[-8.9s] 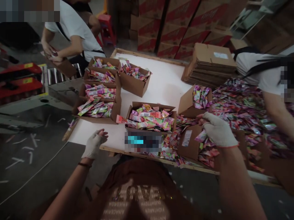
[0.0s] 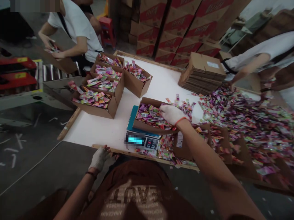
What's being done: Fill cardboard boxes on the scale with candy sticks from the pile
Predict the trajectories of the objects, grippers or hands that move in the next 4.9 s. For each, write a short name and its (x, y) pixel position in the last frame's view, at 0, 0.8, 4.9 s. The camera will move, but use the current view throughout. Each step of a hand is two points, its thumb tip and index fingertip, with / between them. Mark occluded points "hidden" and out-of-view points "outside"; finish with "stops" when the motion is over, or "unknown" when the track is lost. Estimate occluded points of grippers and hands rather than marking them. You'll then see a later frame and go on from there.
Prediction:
cardboard box with white label: (191, 144) (191, 144) (144, 116)
small bunch of candy sticks: (162, 111) (170, 99) hidden
right hand: (161, 113)/(160, 112) (171, 103)/(172, 106) (153, 120)/(145, 113)

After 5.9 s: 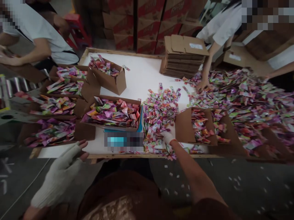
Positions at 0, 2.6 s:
left hand: (86, 154)/(86, 144) (75, 151)/(78, 150)
right hand: (156, 134)/(158, 134) (155, 98)/(153, 97)

